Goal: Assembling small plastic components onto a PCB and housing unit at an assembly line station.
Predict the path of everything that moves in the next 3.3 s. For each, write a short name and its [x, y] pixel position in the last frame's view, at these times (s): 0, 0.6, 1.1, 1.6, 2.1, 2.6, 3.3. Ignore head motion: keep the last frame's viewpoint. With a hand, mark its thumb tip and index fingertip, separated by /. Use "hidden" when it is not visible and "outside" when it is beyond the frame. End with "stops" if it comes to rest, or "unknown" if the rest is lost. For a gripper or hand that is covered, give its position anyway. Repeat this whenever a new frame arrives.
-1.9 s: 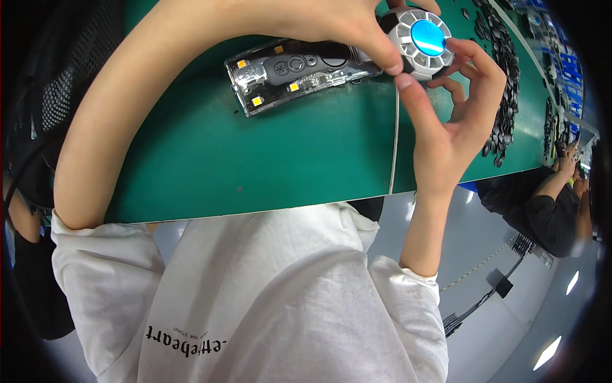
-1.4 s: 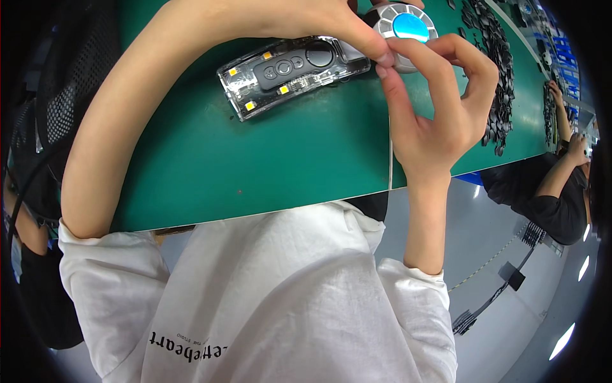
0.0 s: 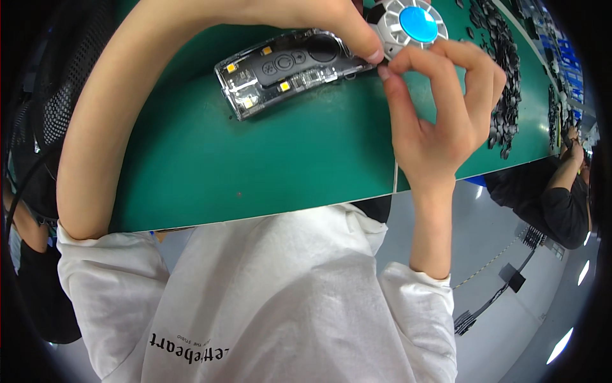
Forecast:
black pentagon plastic piece: [385, 61] [418, 98] [412, 58] [412, 53] [411, 59] [403, 55] [417, 55]
left hand: [375, 59]/[385, 43] [389, 40]/[404, 28] [413, 40]/[417, 35] [407, 52]/[402, 45] [404, 47]/[399, 41] [388, 49]/[399, 31] [411, 51]/[414, 34]
right hand: [397, 85]/[402, 75] [408, 116]/[423, 103] [415, 61]/[446, 35] [411, 60]/[431, 34] [404, 62]/[415, 37] [408, 65]/[418, 47] [408, 61]/[452, 36]

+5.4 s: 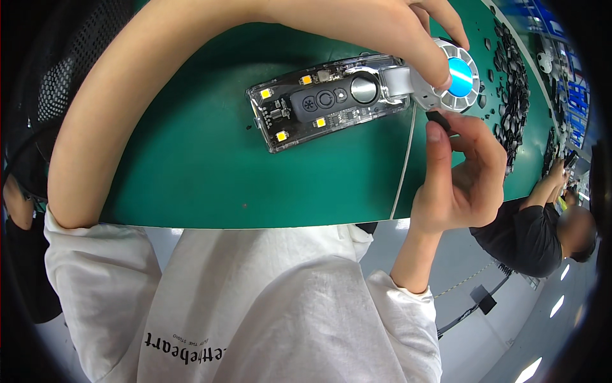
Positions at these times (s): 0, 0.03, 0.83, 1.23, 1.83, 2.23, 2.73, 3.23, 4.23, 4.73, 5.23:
handheld fan with white ball head and clear handle: [363, 92] [364, 92] [360, 93] [360, 88] [370, 77] [388, 61] hidden hidden hidden hidden hidden
handheld fan with white ball head and clear handle: hidden hidden hidden hidden hidden hidden hidden hidden [417, 97] [421, 90] [422, 86]
black pentagon plastic piece: [438, 121] [439, 121] [427, 99] [423, 96] hidden hidden hidden hidden hidden hidden hidden
black pentagon plastic piece: hidden hidden hidden hidden hidden hidden hidden hidden hidden [510, 85] [466, 129]
left hand: [452, 67]/[455, 58] [452, 68]/[455, 60] [431, 91]/[442, 67] [421, 97]/[432, 65] [405, 86]/[410, 55] [414, 36]/[425, 9] outside outside [401, 67]/[421, 47] [404, 57]/[426, 38] [402, 68]/[462, 45]
right hand: [425, 131]/[452, 118] [423, 130]/[449, 115] [421, 106]/[471, 82] [407, 102]/[456, 33] [409, 85]/[430, 54] [378, 108]/[431, 46] unknown

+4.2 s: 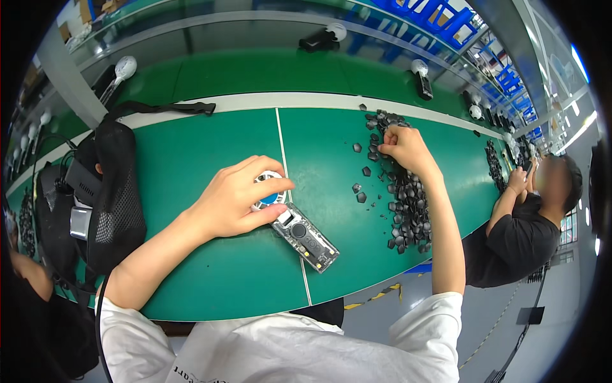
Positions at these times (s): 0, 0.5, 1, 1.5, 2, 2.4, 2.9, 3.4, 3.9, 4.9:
handheld fan with white ball head and clear handle: [293, 222] [296, 216] [288, 215] [289, 207] [293, 213] [276, 217] [284, 211] [286, 213] [284, 214] [248, 237]
black pentagon plastic piece: hidden [354, 174] [315, 230] [286, 207] [291, 207] [278, 216] hidden hidden hidden hidden
left hand: [280, 206]/[288, 187] [281, 198]/[290, 178] [276, 209]/[300, 175] [281, 207]/[297, 174] [284, 210]/[291, 179] [266, 220]/[283, 184] [252, 211]/[276, 167] [258, 221]/[280, 177] [258, 234]/[274, 182] [234, 269]/[241, 221]
right hand: [386, 148]/[389, 144] [361, 181]/[354, 167] [318, 233]/[316, 236] [296, 205]/[291, 204] [301, 210]/[301, 201] [278, 214]/[287, 204] [282, 183]/[286, 171] [403, 123]/[402, 122] [350, 147]/[332, 148] [275, 191]/[265, 185]

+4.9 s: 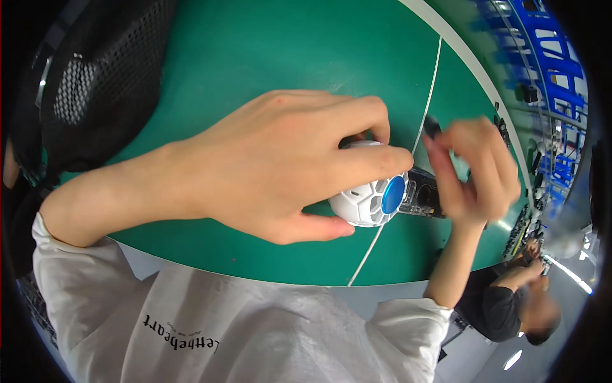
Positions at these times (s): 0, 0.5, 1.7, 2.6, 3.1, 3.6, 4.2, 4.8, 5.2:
handheld fan with white ball head and clear handle: [397, 191] [394, 166] [383, 171] [381, 164] [387, 177] [397, 200] [387, 210] [365, 201] [369, 205]
black pentagon plastic piece: [431, 126] [396, 211] [337, 208] [328, 183] hidden hidden hidden hidden hidden
black pentagon plastic piece: hidden hidden hidden hidden [457, 204] [398, 246] [390, 236] [359, 242] [363, 247]
left hand: [332, 209]/[389, 161] [347, 201]/[402, 152] [331, 224]/[381, 157] [317, 197]/[374, 136] [329, 209]/[379, 158] [342, 207]/[384, 171] [370, 218]/[405, 194] [361, 231]/[398, 208] [335, 215]/[367, 177]
right hand: [422, 145]/[430, 138] [379, 229]/[398, 221] [349, 212]/[365, 201] [494, 138]/[496, 135] [453, 224]/[464, 198] [397, 259]/[412, 244] [392, 251]/[409, 232] [373, 249]/[388, 222] [370, 254]/[395, 224]

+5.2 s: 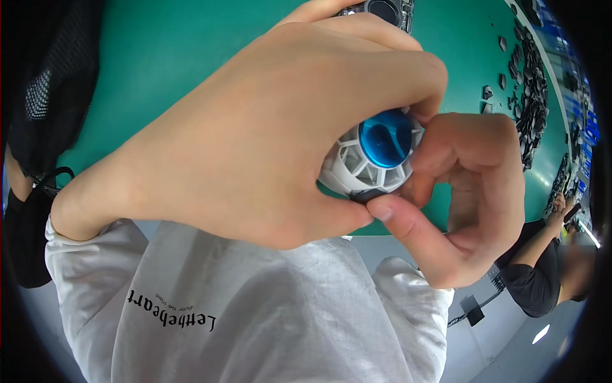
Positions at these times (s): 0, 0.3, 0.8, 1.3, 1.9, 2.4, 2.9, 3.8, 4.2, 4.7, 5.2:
handheld fan with white ball head and clear handle: [375, 129] [326, 134] [336, 129] [351, 101] [433, 121] [471, 158] [471, 158] [454, 117] [450, 99] [413, 93] [402, 89]
black pentagon plastic piece: [367, 195] [327, 208] [334, 205] [323, 178] [465, 160] hidden hidden hidden hidden [455, 131] [474, 143]
black pentagon plastic piece: hidden hidden hidden hidden [481, 217] [487, 219] [475, 195] [462, 143] [447, 147] [420, 150] [434, 158]
left hand: [325, 148]/[367, 88] [259, 190]/[292, 135] [296, 198]/[341, 144] [323, 182]/[379, 132] [412, 140]/[467, 97] [438, 155]/[485, 150] [467, 196]/[473, 182] [457, 141]/[481, 103] [447, 126]/[452, 97] [384, 138]/[454, 100] [344, 100]/[460, 86]
right hand: [381, 205]/[415, 157] [347, 206]/[364, 176] [360, 203]/[370, 169] [505, 61]/[503, 51] [473, 220]/[487, 224] [463, 222]/[483, 220] [467, 212]/[492, 202] [462, 159]/[481, 147] [447, 157]/[479, 132] [435, 146]/[470, 121] [536, 69]/[538, 65]

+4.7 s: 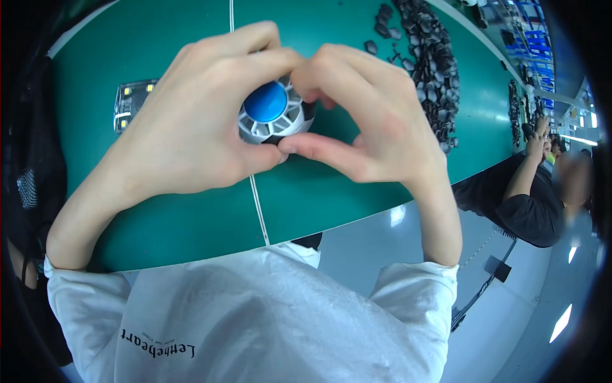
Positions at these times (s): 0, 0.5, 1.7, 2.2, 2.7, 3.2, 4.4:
handheld fan with white ball head and clear handle: [253, 103] [242, 106] [259, 92] [267, 92] [276, 93] [253, 127] [260, 119]
black pentagon plastic piece: [309, 110] [327, 109] hidden hidden hidden hidden hidden
black pentagon plastic piece: [274, 140] [298, 141] [307, 125] [315, 120] [323, 114] hidden [345, 90]
black pentagon plastic piece: hidden hidden [389, 32] [367, 70] [341, 117] [309, 109] [344, 154]
left hand: [254, 145]/[293, 88] [217, 132]/[286, 76] [243, 98]/[270, 58] [287, 111]/[307, 91] [284, 80]/[304, 73] [284, 93]/[306, 70] [277, 111]/[289, 78]
right hand: [293, 130]/[301, 96] [414, 13]/[416, 9] [399, 38]/[399, 26] [335, 122]/[335, 115] [357, 125]/[357, 114] [334, 123]/[324, 115] [374, 155]/[374, 144]

